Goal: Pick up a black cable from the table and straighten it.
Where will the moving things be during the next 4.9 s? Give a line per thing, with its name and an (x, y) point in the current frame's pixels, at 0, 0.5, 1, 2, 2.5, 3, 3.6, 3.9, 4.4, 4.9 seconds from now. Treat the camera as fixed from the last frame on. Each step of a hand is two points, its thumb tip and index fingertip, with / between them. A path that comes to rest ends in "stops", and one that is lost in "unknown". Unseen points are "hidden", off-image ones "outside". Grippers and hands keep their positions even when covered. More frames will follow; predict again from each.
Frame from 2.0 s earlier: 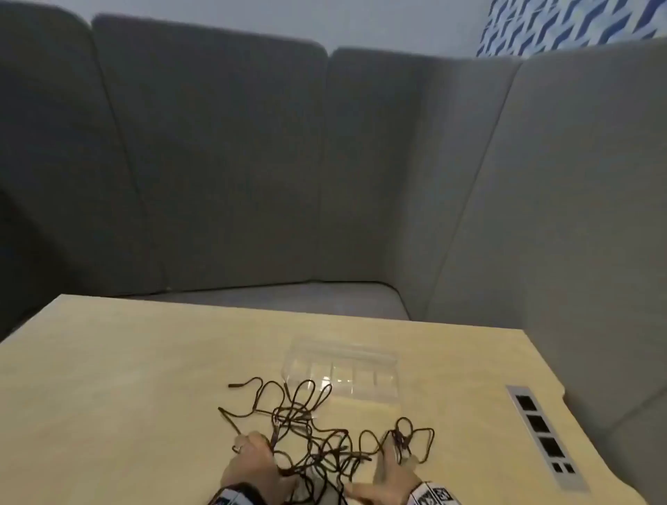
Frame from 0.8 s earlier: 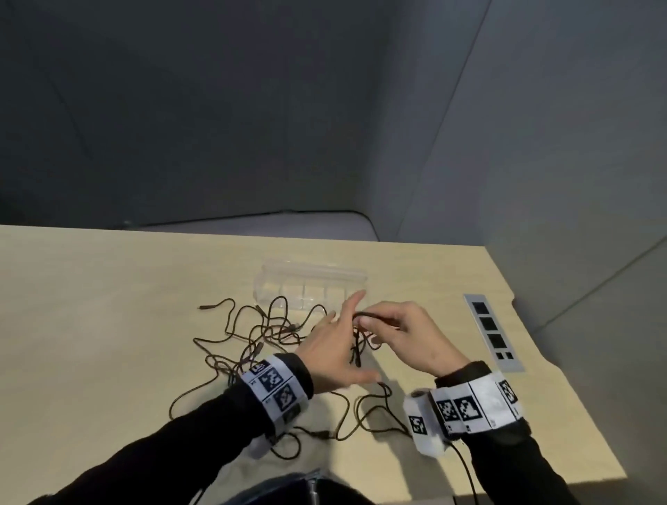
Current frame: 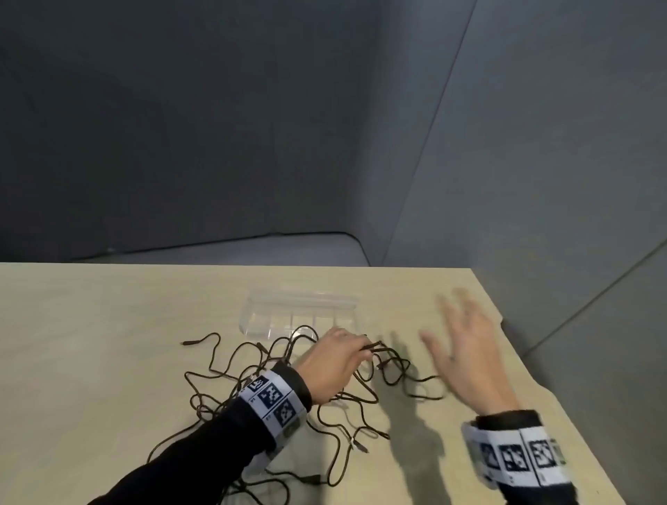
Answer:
black cable: (394, 364) (385, 316) (357, 360) (432, 314) (395, 325) (429, 240) (386, 336) (397, 307) (423, 289) (347, 334)
tangled bunch of black cables: (287, 396) (282, 398) (280, 390) (292, 414) (295, 416) (283, 409) (312, 435) (291, 413) (296, 414) (287, 424)
left hand: (370, 346)/(368, 352) (328, 352)/(337, 348) (319, 374)/(333, 358) (303, 391)/(306, 403) (392, 419)/(386, 364) (423, 409)/(392, 332) (388, 312)/(388, 304) (375, 364)/(375, 343) (313, 366)/(325, 380) (337, 345)/(343, 343)
right hand: (423, 325)/(442, 293) (422, 305)/(409, 317) (328, 389)/(323, 348) (501, 269)/(484, 271) (441, 287)/(423, 302) (558, 189)/(523, 200) (345, 364)/(340, 376) (403, 286)/(385, 305) (485, 260)/(462, 269) (349, 341)/(346, 347)

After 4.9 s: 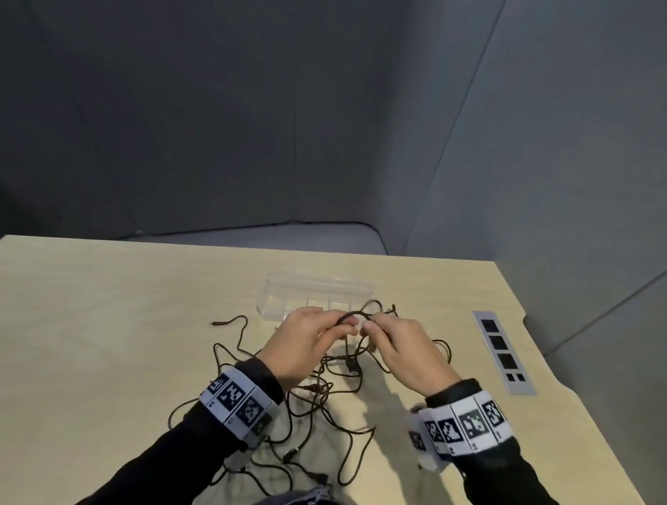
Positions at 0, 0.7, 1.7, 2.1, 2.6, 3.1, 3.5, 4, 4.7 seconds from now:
black cable: (361, 315) (425, 302) (442, 321) (406, 313) (391, 345) (381, 338) (467, 350) (388, 352) (418, 341)
left hand: (350, 325)/(356, 324) (327, 348)/(323, 370) (312, 367)/(323, 372) (324, 338)/(333, 337) (347, 348)/(361, 345) (333, 359)/(331, 377) (305, 368)/(303, 382) (383, 343)/(383, 304) (332, 299)/(339, 311)
right hand: (362, 323)/(360, 329) (517, 282)/(513, 273) (541, 287)/(532, 286) (465, 313)/(485, 276) (380, 324)/(397, 292) (395, 336)/(401, 357) (514, 274)/(507, 306) (383, 323)/(382, 343) (440, 317)/(453, 294)

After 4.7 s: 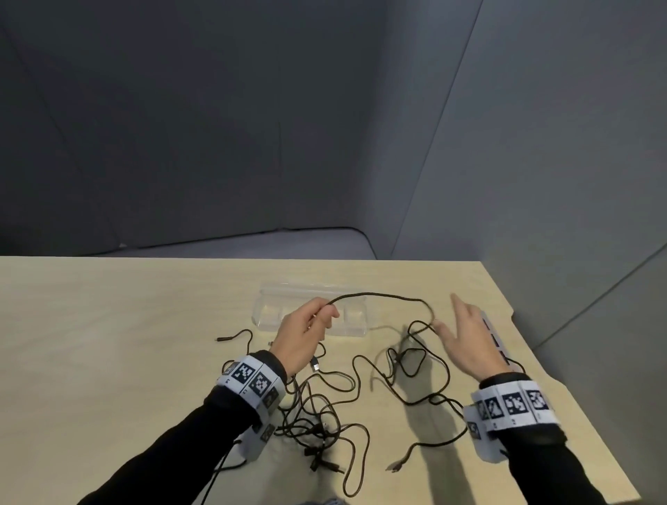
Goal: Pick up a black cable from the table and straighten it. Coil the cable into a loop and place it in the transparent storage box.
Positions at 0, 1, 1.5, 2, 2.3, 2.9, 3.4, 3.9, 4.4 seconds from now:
black cable: (417, 344) (395, 359) (407, 338) (363, 325) (360, 316) (347, 309) (335, 326) (350, 305) (356, 344)
left hand: (331, 307)/(339, 318) (299, 268)/(314, 286) (338, 326)/(346, 345) (325, 309)/(340, 326) (321, 302)/(338, 309) (323, 303)/(338, 315) (304, 288)/(320, 279) (328, 312)/(337, 315) (309, 311)/(325, 317)
right hand: (435, 319)/(447, 296) (335, 351)/(336, 371) (358, 351)/(355, 360) (366, 326)/(359, 332) (365, 322)/(360, 322) (353, 311)/(350, 316) (341, 332)/(334, 344) (367, 305)/(360, 309) (386, 317)/(381, 299)

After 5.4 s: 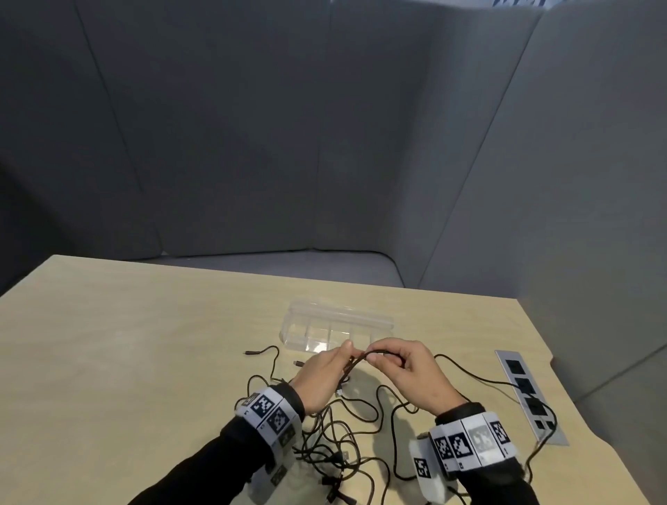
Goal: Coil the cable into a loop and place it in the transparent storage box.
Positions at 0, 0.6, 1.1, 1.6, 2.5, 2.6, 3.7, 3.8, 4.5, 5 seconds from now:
black cable: (370, 353) (360, 359) (358, 334) (352, 390) (351, 382) (349, 380) (350, 336) (339, 334) (358, 372) (349, 347)
left hand: (354, 341)/(369, 352) (370, 373)/(376, 367) (336, 318)/(359, 328) (333, 310)/(345, 319) (350, 345)/(356, 373) (355, 341)/(366, 383) (343, 325)/(357, 340) (330, 314)/(348, 324) (376, 375)/(374, 381) (348, 323)/(364, 332)
right hand: (366, 355)/(360, 357) (366, 352)/(361, 354) (384, 351)/(375, 354) (351, 399)/(336, 399) (359, 382)/(358, 382) (355, 374)/(352, 374) (379, 347)/(374, 347) (378, 356)/(369, 354) (370, 348)/(371, 361) (384, 362)/(388, 362)

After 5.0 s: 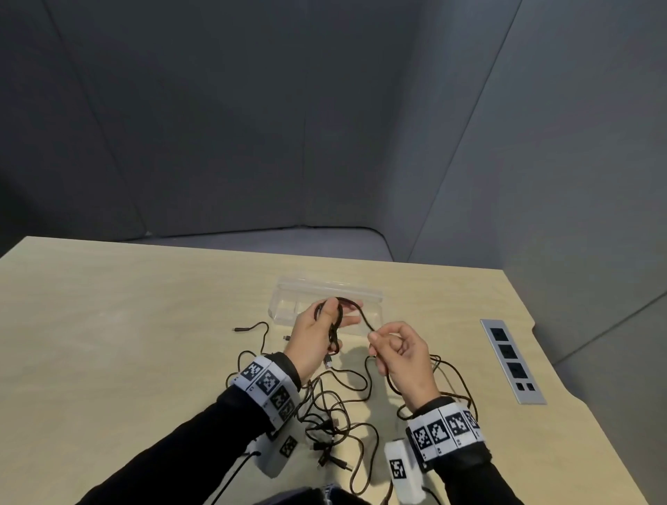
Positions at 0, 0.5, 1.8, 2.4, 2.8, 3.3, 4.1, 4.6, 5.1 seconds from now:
black cable: (337, 321) (325, 319) (325, 319) (341, 346) (316, 309) (330, 333) (323, 309) (345, 341) (335, 329)
left hand: (335, 297)/(351, 305) (318, 286)/(332, 294) (318, 281)/(335, 288) (363, 349)/(355, 349) (316, 288)/(333, 297) (305, 283)/(310, 295) (322, 280)/(333, 280) (352, 312)/(354, 345) (346, 311)/(352, 315)
right hand: (371, 334)/(375, 333) (337, 365)/(327, 345) (346, 352)/(330, 354) (349, 321)/(359, 326) (360, 331)/(355, 350) (373, 322)/(373, 332) (344, 351)/(337, 370) (354, 334)/(356, 338) (374, 329)/(373, 339)

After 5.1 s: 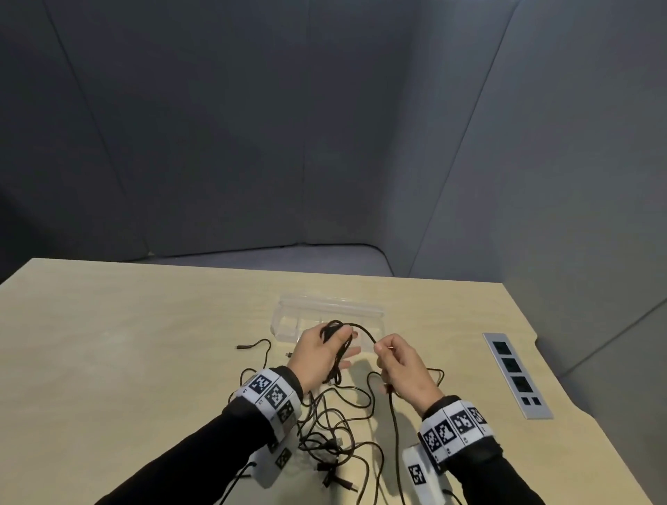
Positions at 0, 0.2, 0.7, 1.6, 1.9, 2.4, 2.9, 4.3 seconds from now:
black cable: (338, 344) (338, 339) (323, 332) (347, 359) (351, 367) (351, 339) (325, 316) (343, 353)
left hand: (348, 325)/(354, 330) (340, 314)/(350, 316) (328, 314)/(328, 320) (365, 376)/(343, 306) (361, 389)/(352, 318) (356, 352)/(336, 329) (345, 325)/(327, 323) (311, 348)/(329, 340)
right hand: (376, 343)/(375, 353) (357, 355)/(350, 371) (360, 359)/(361, 369) (347, 355)/(343, 349) (347, 357)/(343, 359) (350, 327)/(355, 345) (354, 324)/(346, 328) (340, 326)/(337, 322)

